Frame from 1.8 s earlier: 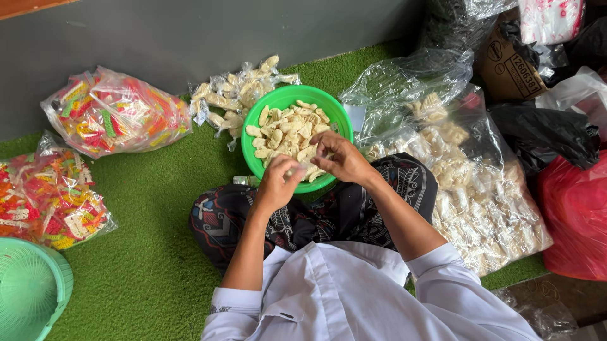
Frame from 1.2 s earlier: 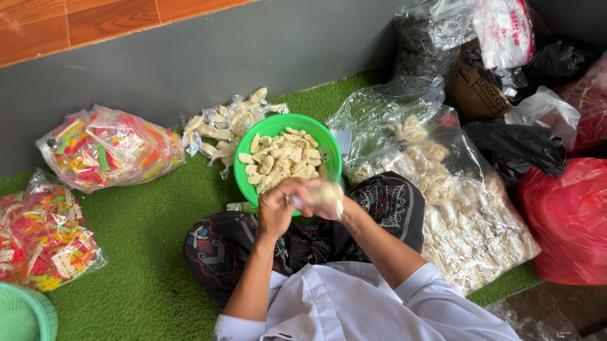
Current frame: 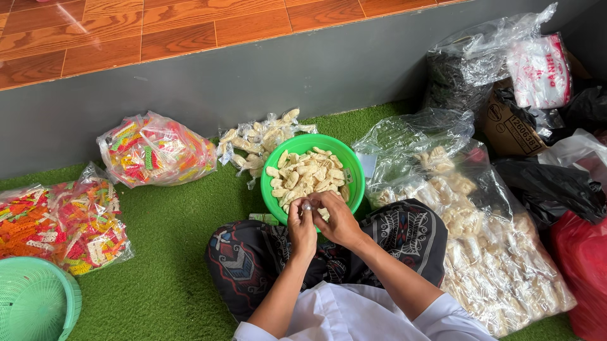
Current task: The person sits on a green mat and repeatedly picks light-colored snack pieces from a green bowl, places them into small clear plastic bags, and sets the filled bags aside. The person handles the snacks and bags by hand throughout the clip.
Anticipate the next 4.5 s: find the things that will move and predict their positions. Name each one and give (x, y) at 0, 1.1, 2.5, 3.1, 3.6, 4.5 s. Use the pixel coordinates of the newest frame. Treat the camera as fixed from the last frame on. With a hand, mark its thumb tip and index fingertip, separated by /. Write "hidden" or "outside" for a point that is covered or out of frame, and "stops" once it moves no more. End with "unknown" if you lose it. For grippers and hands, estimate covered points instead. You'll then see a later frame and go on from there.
small clear plastic snack bag: (309, 206) (310, 199) (303, 223) hidden hidden hidden
small clear plastic snack bag: hidden hidden hidden hidden (339, 198) (322, 218)
left hand: (308, 203)/(312, 201) (316, 211)/(317, 211) (304, 214)/(310, 218) (298, 194)/(289, 179) (332, 187)/(331, 178) (311, 197)/(311, 196)
right hand: (313, 214)/(311, 198) (319, 212)/(320, 204) (352, 193)/(353, 193) (414, 178)/(417, 186) (345, 183)/(346, 178) (323, 200)/(323, 197)

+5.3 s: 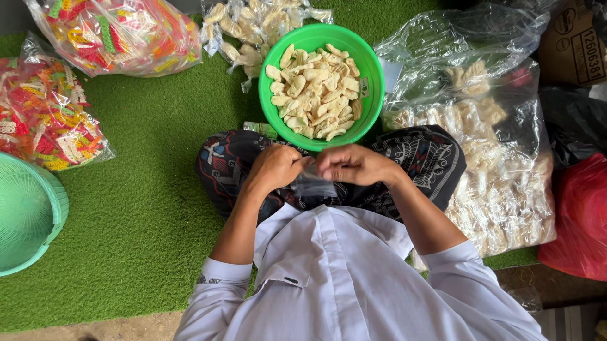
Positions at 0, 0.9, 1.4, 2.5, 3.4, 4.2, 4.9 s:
small clear plastic snack bag: (313, 184) (304, 148) (319, 127) (328, 153) (344, 94) (326, 133) (324, 125)
left hand: (309, 161)/(297, 166) (297, 127)/(301, 120) (318, 122)/(319, 97) (342, 141)/(343, 144) (327, 114)/(328, 104) (331, 128)/(330, 124) (324, 120)/(327, 119)
right hand: (328, 170)/(324, 167) (333, 101)/(323, 91) (335, 136)/(321, 122) (332, 125)/(334, 119) (330, 128)/(329, 121) (334, 130)/(333, 125) (328, 135)/(334, 114)

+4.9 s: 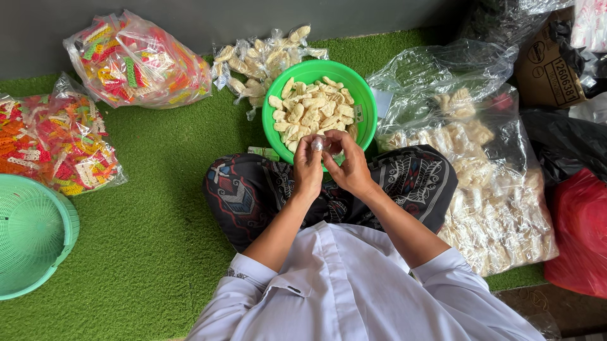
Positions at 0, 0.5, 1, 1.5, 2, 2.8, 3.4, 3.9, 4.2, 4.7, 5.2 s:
small clear plastic snack bag: (320, 145) (325, 152) (322, 152) (331, 170) (280, 31) hidden hidden hidden hidden hidden hidden
small clear plastic snack bag: hidden hidden hidden hidden hidden (384, 105) (360, 146) (339, 161) (314, 128) (303, 132) (312, 155)
left hand: (319, 141)/(323, 140) (327, 152)/(325, 149) (322, 147)/(323, 148) (335, 168)/(334, 169) (290, 100)/(265, 77) (325, 164)/(324, 148) (354, 130)/(339, 103) (319, 121)/(322, 117) (280, 116)/(283, 117) (296, 125)/(292, 128) (310, 147)/(304, 156)
right hand: (323, 153)/(328, 134) (330, 152)/(335, 143) (325, 155)/(327, 149) (339, 152)/(340, 149) (381, 118)/(380, 118) (394, 106)/(397, 106) (374, 109)/(369, 112) (341, 126)/(345, 126) (395, 107)/(394, 107) (470, 105)/(478, 97) (321, 170)/(317, 163)

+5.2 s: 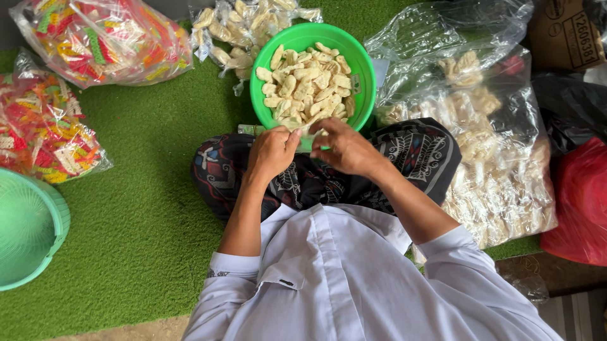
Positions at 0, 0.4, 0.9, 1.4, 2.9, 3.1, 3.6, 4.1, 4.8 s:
small clear plastic snack bag: (304, 141) (287, 144) (293, 161) (292, 161) (313, 144) (318, 140) (318, 128) (339, 121) (332, 155)
left hand: (302, 132)/(296, 142) (273, 149)/(281, 145) (279, 165)/(284, 161) (277, 157)/(284, 154) (327, 132)/(331, 122) (328, 132)/(331, 131) (312, 134)/(307, 128) (321, 133)/(323, 126) (329, 156)/(327, 153)
right hand: (315, 157)/(310, 151) (319, 106)/(319, 98) (272, 106)/(264, 82) (265, 83)/(262, 69) (326, 114)/(327, 113) (331, 116)/(334, 109) (331, 119)/(325, 114) (324, 138)/(322, 140) (327, 142)/(322, 144)

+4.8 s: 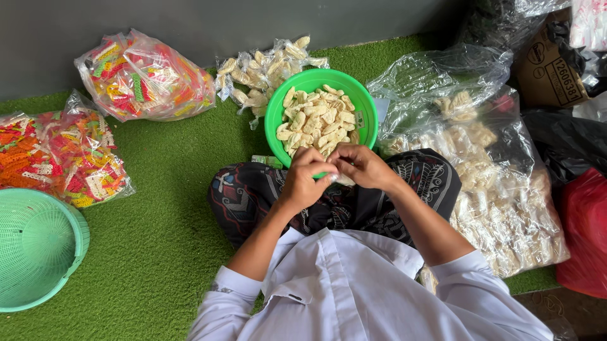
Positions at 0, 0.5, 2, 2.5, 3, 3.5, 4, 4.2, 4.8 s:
small clear plastic snack bag: (340, 177) (320, 164) (320, 151) (325, 164) (318, 170) hidden hidden hidden hidden
small clear plastic snack bag: hidden hidden hidden hidden hidden hidden (417, 147) (369, 162) (338, 144)
left hand: (337, 178)/(335, 174) (318, 159)/(320, 158) (322, 161)/(323, 161) (323, 161)/(326, 165) (319, 154)/(326, 165) (301, 131)/(300, 120) (334, 158)/(332, 141) (362, 155)/(356, 126) (322, 151)/(324, 146)
right hand: (335, 166)/(330, 167) (325, 155)/(323, 152) (328, 167)/(329, 159) (329, 168)/(329, 163) (363, 151)/(362, 149) (440, 114)/(443, 112) (420, 135)/(416, 134) (381, 153)/(374, 153) (395, 100)/(396, 102)

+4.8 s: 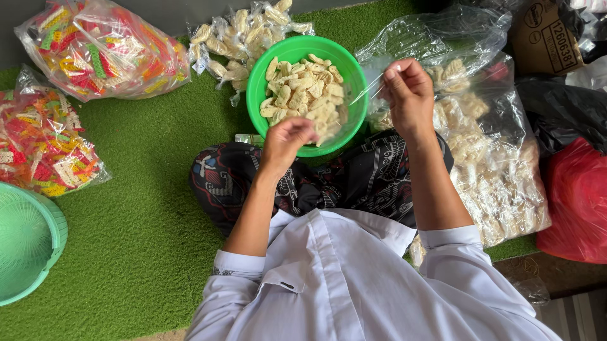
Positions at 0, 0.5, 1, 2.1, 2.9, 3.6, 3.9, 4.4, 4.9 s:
small clear plastic snack bag: (327, 121) (335, 154) (314, 157) (315, 157) (314, 159) (316, 165) (304, 154) (306, 155) (305, 138)
left hand: (310, 129)/(312, 124) (320, 136)/(318, 133) (309, 132)/(306, 135) (310, 144)/(308, 145) (311, 139)/(307, 152) (309, 151)/(310, 163) (297, 154)/(290, 157) (291, 153)/(294, 148) (287, 134)/(294, 129)
right hand: (388, 72)/(390, 74) (341, 135)/(336, 106) (316, 140)/(317, 140) (317, 146)/(319, 146) (316, 150)/(318, 151) (319, 155)/(317, 156) (327, 132)/(323, 129) (317, 70)/(310, 60) (318, 61)/(316, 47)

